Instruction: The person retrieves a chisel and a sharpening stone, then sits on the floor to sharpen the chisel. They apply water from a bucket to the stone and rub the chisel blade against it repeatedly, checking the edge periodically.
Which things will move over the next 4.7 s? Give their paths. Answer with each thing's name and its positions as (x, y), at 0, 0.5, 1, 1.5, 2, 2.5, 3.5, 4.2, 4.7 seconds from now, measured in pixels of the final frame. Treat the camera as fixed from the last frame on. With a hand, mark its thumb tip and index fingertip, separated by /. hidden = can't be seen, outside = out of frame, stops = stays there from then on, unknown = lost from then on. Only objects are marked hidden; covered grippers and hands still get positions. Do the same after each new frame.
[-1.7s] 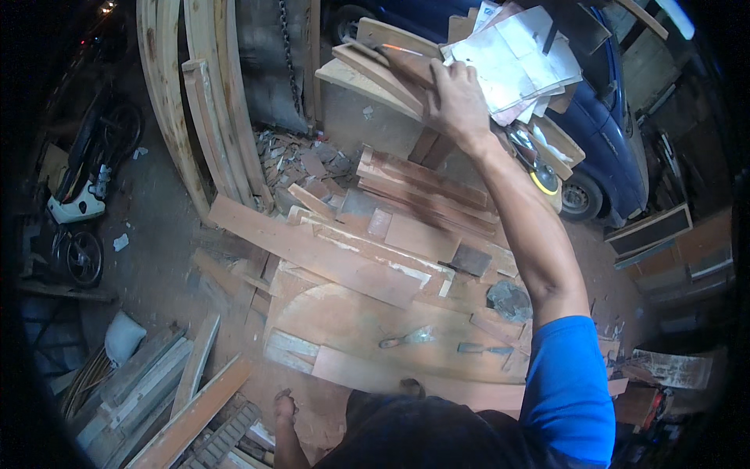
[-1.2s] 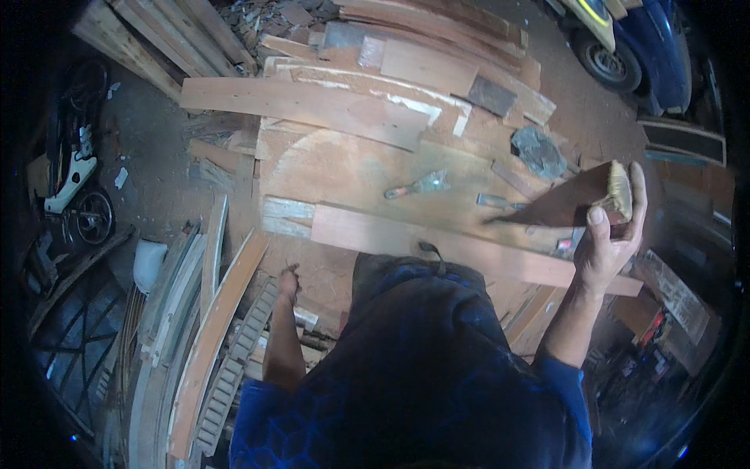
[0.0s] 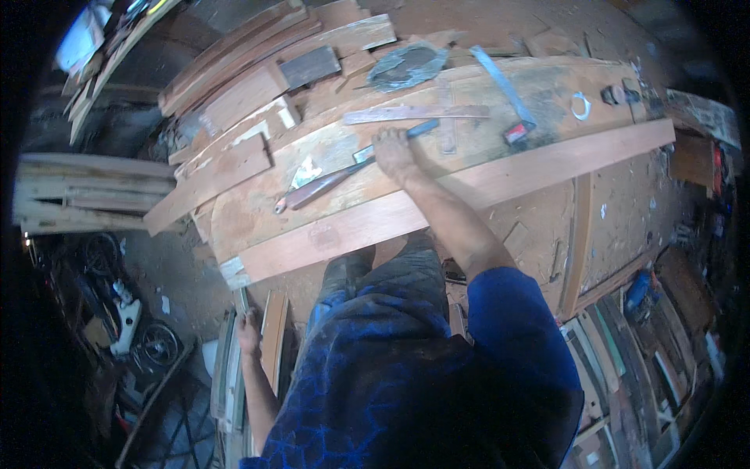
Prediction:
blue-handled chisel: (396, 140) (414, 146) (601, 276) (613, 316) (656, 280) (636, 207) (621, 177) (611, 176) (614, 175)
thin metal rod: (245, 305) (267, 305) (429, 247) (577, 182) (629, 176) (609, 168) (580, 159) stops
left hand: (250, 312)/(255, 313) (273, 305)/(276, 306) (391, 154)/(386, 153) (580, 184)/(574, 186) (632, 180)/(626, 177) (591, 156)/(586, 154) (579, 158)/(578, 158) stops
right hand: (376, 147)/(375, 140) (420, 162)/(419, 156) (603, 264)/(593, 276) (611, 310)/(603, 312) (649, 281)/(645, 284) (634, 210)/(628, 210) (623, 185)/(617, 188) (608, 178)/(605, 181) (611, 182)/(607, 182)

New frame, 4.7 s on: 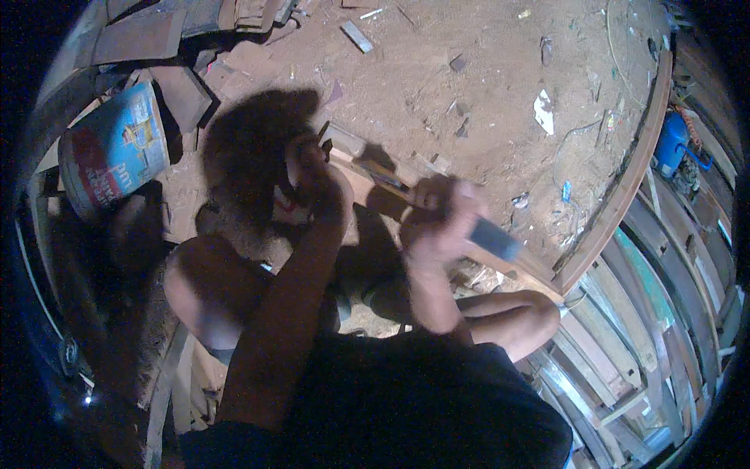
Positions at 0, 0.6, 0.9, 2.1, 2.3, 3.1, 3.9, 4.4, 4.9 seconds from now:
blue-handled chisel: (439, 213) (421, 213) (469, 258) (539, 454) outside (476, 442) hidden hidden hidden
thin metal rod: (322, 134) (322, 132) (324, 131) outside hidden hidden hidden hidden hidden
left hand: (300, 153)/(306, 144) (316, 149)/(309, 142) (325, 136)/(319, 130) outside outside outside outside (665, 297)/(652, 286) unknown
right hand: (471, 195)/(443, 217) (435, 185)/(427, 202) (500, 260)/(463, 259) (546, 453)/(542, 447) outside (481, 440)/(486, 434) (498, 408)/(497, 403) (633, 328)/(629, 329) (697, 232)/(694, 235)

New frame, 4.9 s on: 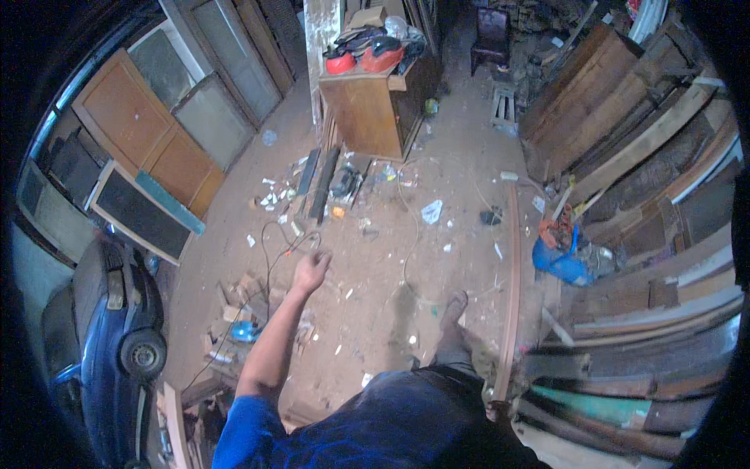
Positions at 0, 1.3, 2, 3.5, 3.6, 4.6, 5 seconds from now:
small black plastic bag: hidden (394, 66) (394, 66) (394, 66) (394, 66) (413, 69) (414, 81)
left hand: (331, 257)/(325, 258) (357, 124)/(356, 131) (412, 141)/(415, 146) (386, 86)/(381, 91) (386, 87)/(381, 91) (412, 62)/(402, 65) (408, 75)/(406, 77)
right hand: (494, 374)/(495, 378) (444, 80)/(438, 83) (407, 71)/(407, 74) (405, 65)/(404, 74) (404, 65)/(404, 74) (421, 51)/(423, 42) (422, 48)/(424, 49)

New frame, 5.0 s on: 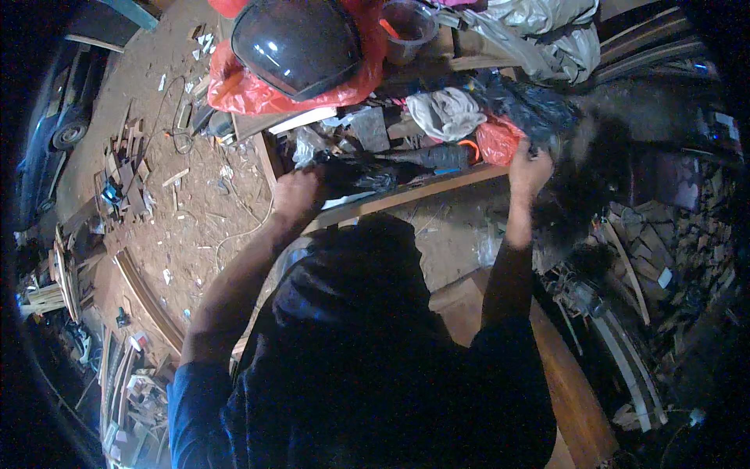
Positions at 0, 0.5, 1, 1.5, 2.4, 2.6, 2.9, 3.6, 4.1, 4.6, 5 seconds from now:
thin metal rod: hidden hidden hidden hidden hidden hidden hidden (236, 280) (234, 325) (186, 362) hidden
wooden drawer: (398, 158) (398, 158) (398, 158) (398, 158) (398, 158) (398, 158) (398, 158) (380, 144) (322, 136) hidden hidden
large crumpled black plastic bag: (530, 111) (503, 89) (510, 90) (429, 92) (430, 104) (430, 104) (430, 104) (430, 104) hidden hidden hidden
small black plastic bag: (366, 176) (358, 180) (360, 180) (360, 189) (320, 149) (328, 148) (381, 145) (361, 130) hidden hidden hidden
small red plastic bag: (498, 141) (498, 141) (498, 141) (443, 138) (499, 107) (499, 107) (499, 107) (499, 107) hidden hidden hidden
white rag: (445, 114) (468, 106) (479, 114) (421, 140) (421, 140) (421, 140) hidden hidden hidden hidden hidden
chisel with dark grey handle: (424, 156) (424, 156) (424, 156) (424, 156) (427, 130) (439, 150) (451, 160) hidden hidden hidden hidden
left hand: (324, 188)/(322, 181) (318, 197)/(312, 188) (318, 201)/(315, 191) (323, 227)/(322, 215) (271, 157)/(271, 141) (289, 154)/(287, 131) (351, 184)/(355, 156) (246, 273)/(247, 281) (230, 320)/(238, 320) (180, 357)/(187, 356) (211, 358)/(219, 357)
right hand: (520, 138)/(528, 140) (486, 110)/(501, 117) (516, 109)/(524, 114) (438, 119)/(443, 107) (471, 145)/(461, 124) (479, 158)/(469, 137) (474, 161)/(490, 151) (402, 166)/(408, 157) (271, 189)/(277, 188) (105, 409)/(110, 413) (58, 359)/(60, 361)

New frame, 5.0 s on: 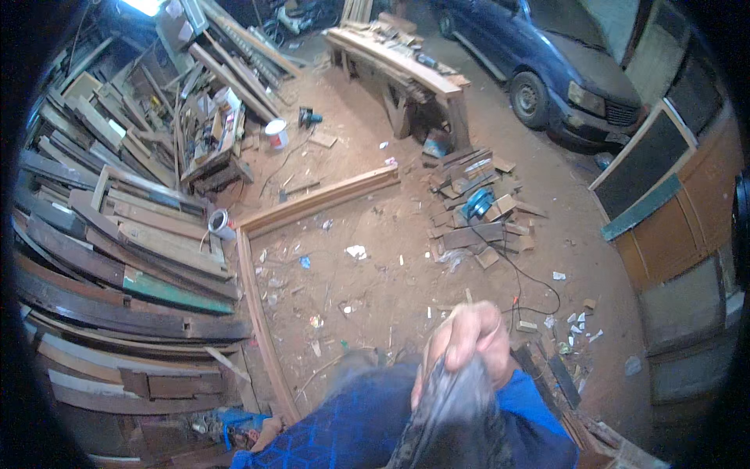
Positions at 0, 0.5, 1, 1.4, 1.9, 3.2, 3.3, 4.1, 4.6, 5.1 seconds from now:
left hand: (289, 395)/(289, 400) (312, 271)/(315, 279) (284, 133)/(284, 140) (280, 138)/(278, 145) (302, 86)/(302, 90) (302, 43)/(301, 45) (304, 40)/(303, 43) (328, 19)/(327, 22) outside outside
right hand: (485, 379)/(461, 371) (373, 38)/(360, 46) (347, 46)/(344, 48) (366, 55)/(365, 57) (378, 33)/(378, 37) outside outside outside outside/(350, 0) (340, 4)/(343, 4)

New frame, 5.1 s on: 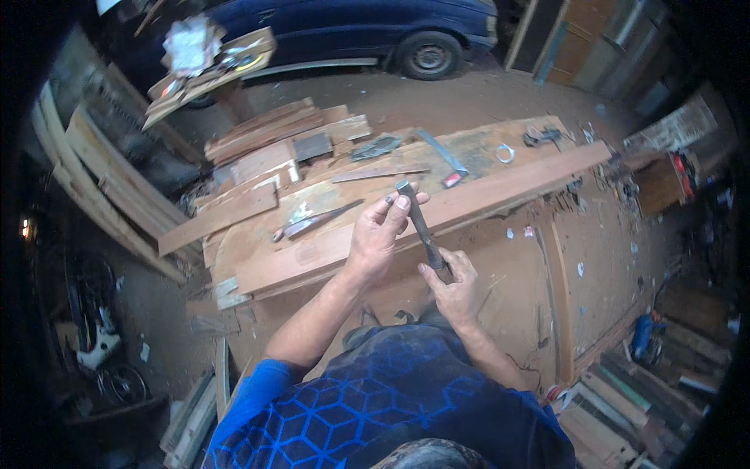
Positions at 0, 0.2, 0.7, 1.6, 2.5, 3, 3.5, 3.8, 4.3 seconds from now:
long narrow chisel with wooden handle: (427, 238) (507, 231) (611, 242) (572, 336) (629, 323) (622, 292) (626, 312) (636, 291) (637, 290)
thin metal rod: (389, 202) (478, 196) (607, 200) (661, 205) hidden hidden hidden hidden hidden
left hand: (405, 200)/(415, 189) (495, 199)/(499, 191) (598, 196)/(596, 203) (665, 203)/(661, 206) (656, 270)/(653, 271) (647, 341)/(646, 342) (637, 362)/(636, 362) (624, 369)/(623, 368) (607, 370)/(603, 371)
right hand: (424, 268)/(436, 252) (490, 260)/(503, 247) (595, 258)/(600, 253) (570, 339)/(567, 335) (626, 328)/(621, 327) (615, 298)/(613, 294) (620, 313)/(622, 310) (630, 292)/(631, 291) (635, 288)/(634, 291)

